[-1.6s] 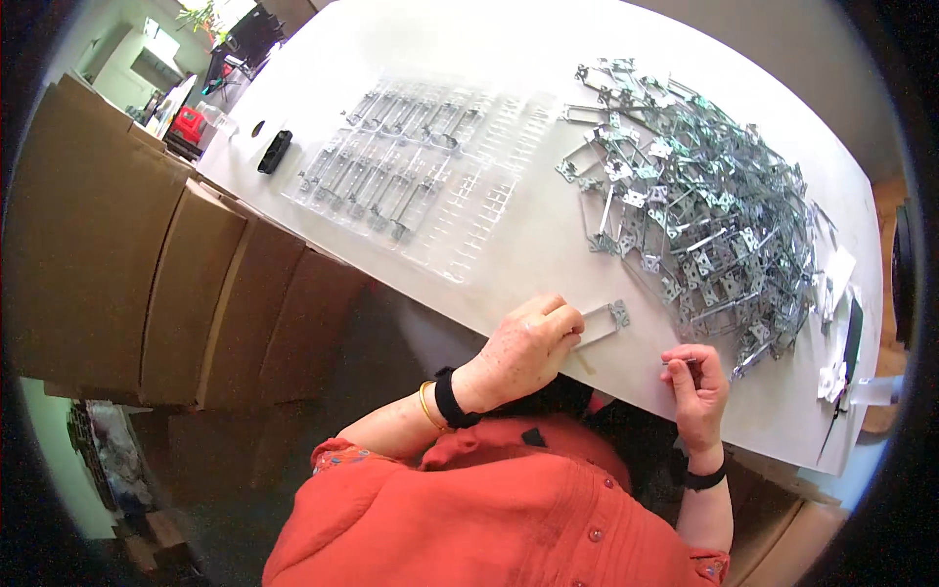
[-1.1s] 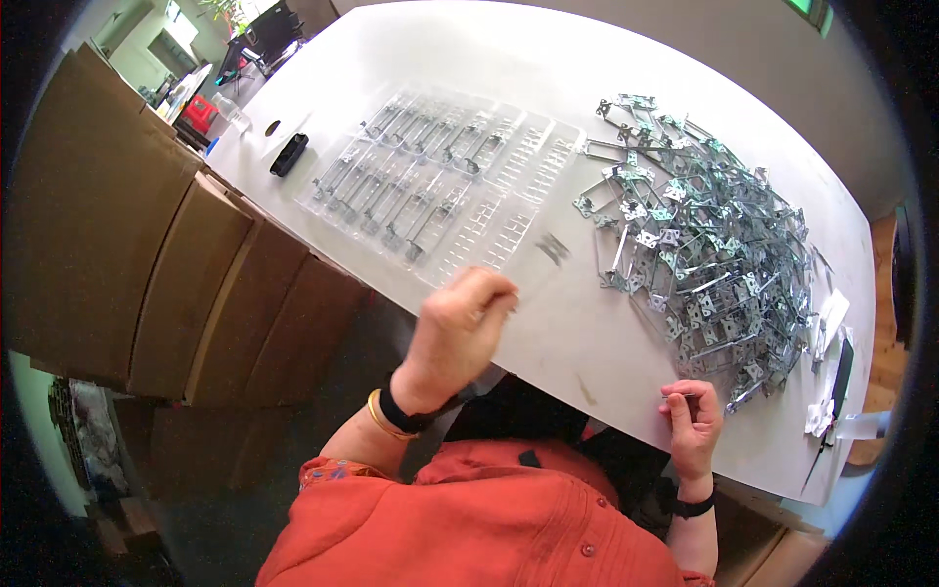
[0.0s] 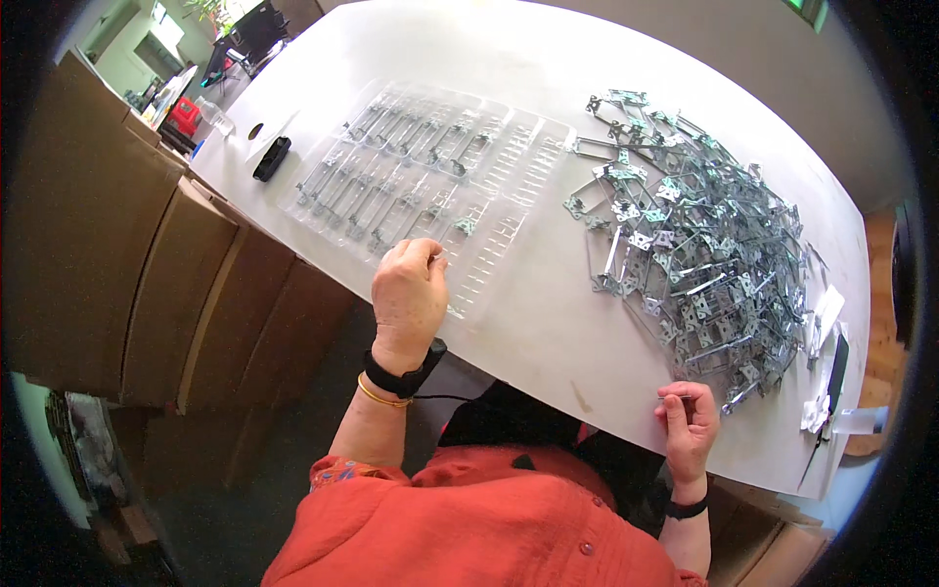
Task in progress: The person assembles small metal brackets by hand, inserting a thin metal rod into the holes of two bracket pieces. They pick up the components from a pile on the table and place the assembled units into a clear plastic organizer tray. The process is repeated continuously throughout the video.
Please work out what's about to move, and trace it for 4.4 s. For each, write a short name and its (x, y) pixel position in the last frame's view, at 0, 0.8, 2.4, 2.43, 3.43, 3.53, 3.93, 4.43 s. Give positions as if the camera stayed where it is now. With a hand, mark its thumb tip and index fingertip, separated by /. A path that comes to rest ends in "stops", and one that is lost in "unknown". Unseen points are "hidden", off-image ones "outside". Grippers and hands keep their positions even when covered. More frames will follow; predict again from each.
metal bracket with thin rails: hidden hidden (646, 198) (647, 199) (622, 266) (623, 269) (614, 276) (609, 279)
left hand: (440, 259)/(436, 251) (528, 284)/(523, 278) (640, 199)/(639, 193) (641, 200)/(640, 194) (611, 267)/(626, 254) (611, 267)/(629, 255) (605, 284)/(621, 271) (605, 289)/(616, 272)
right hand: (670, 397)/(671, 394) (656, 398)/(659, 392) (641, 401)/(648, 394) stops

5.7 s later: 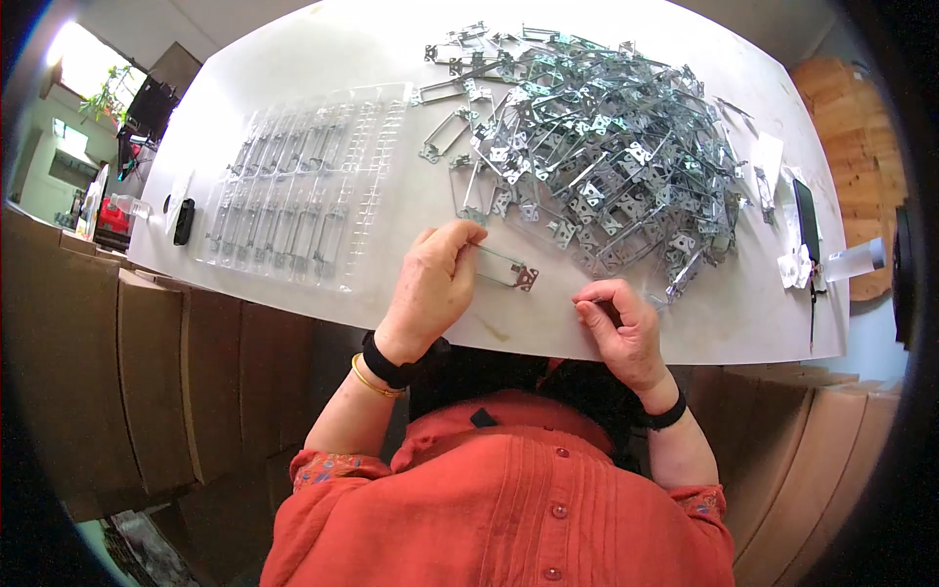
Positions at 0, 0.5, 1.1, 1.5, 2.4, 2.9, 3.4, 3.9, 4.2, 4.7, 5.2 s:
metal bracket with thin rails: (497, 264) (491, 259) (520, 279) (526, 287) (543, 313) (549, 311) (546, 313) (549, 307) (550, 305) (544, 307) (540, 301)
left hand: (468, 247)/(478, 234) (523, 282)/(517, 251) (517, 332)/(529, 300) (516, 324)/(515, 306) (519, 334)/(531, 310) (530, 330)/(532, 307) (528, 328)/(531, 308) (535, 324)/(532, 307) (538, 321)/(534, 301) (527, 317)/(525, 297) (522, 318)/(521, 300)
right hand: (582, 306)/(584, 299) (582, 307)/(584, 300) (585, 304)/(586, 297) (591, 300)/(587, 286) (589, 294)/(591, 284) (589, 298)/(593, 292) (583, 299)/(587, 290) (594, 294)/(599, 290) (596, 294)/(593, 279) (604, 287)/(606, 268) (589, 285)/(590, 269)

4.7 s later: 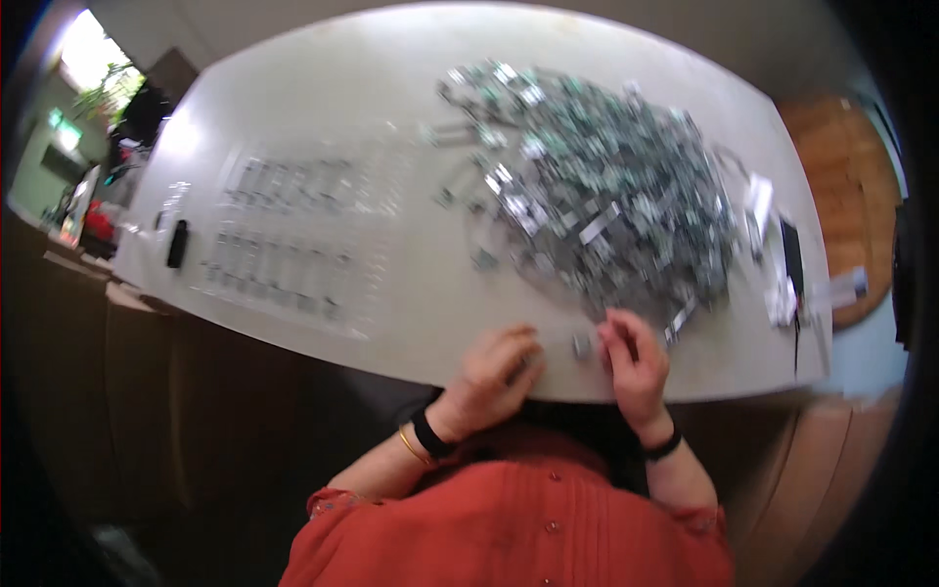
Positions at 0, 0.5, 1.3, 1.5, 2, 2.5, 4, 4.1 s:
right hand: (608, 333)/(610, 316) (594, 332)/(596, 317) (591, 335)/(596, 325) (591, 334)/(595, 325) (589, 335)/(593, 326) (589, 333)/(594, 326) (588, 341)/(595, 333) (588, 341)/(595, 333)

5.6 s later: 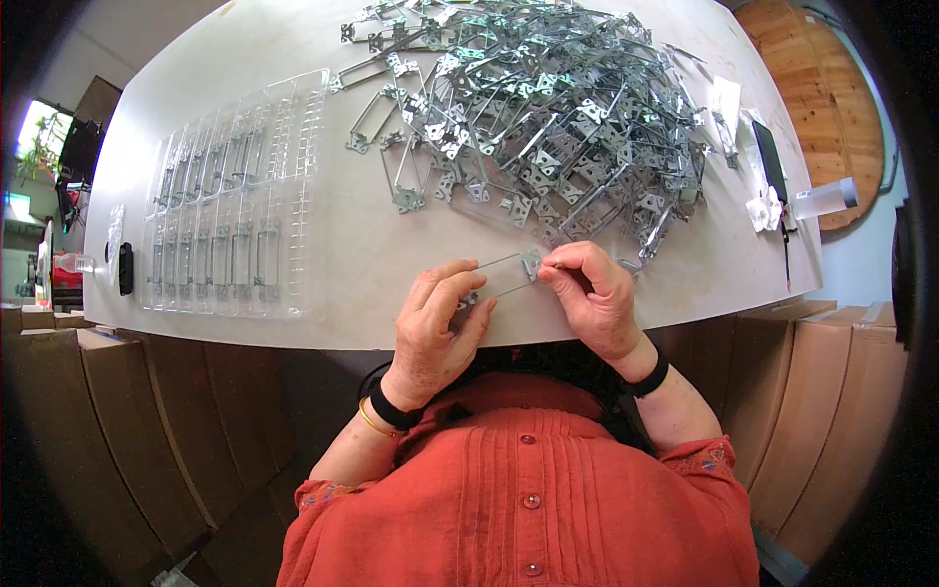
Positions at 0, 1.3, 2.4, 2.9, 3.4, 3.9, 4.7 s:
metal bracket with thin rails: (500, 279) (499, 280) (498, 287) (487, 279) (498, 297) stops
left hand: (484, 303)/(480, 279) (484, 288)/(476, 257) (500, 301)/(491, 253) (485, 295)/(478, 253) (502, 316)/(498, 272) (504, 319)/(505, 281) (503, 315)/(503, 274)
right hand: (545, 271)/(552, 261) (531, 290)/(534, 279) (532, 279)/(529, 262) (543, 265)/(549, 251) (553, 262)/(557, 248) (546, 263)/(550, 251) (544, 267)/(549, 254)

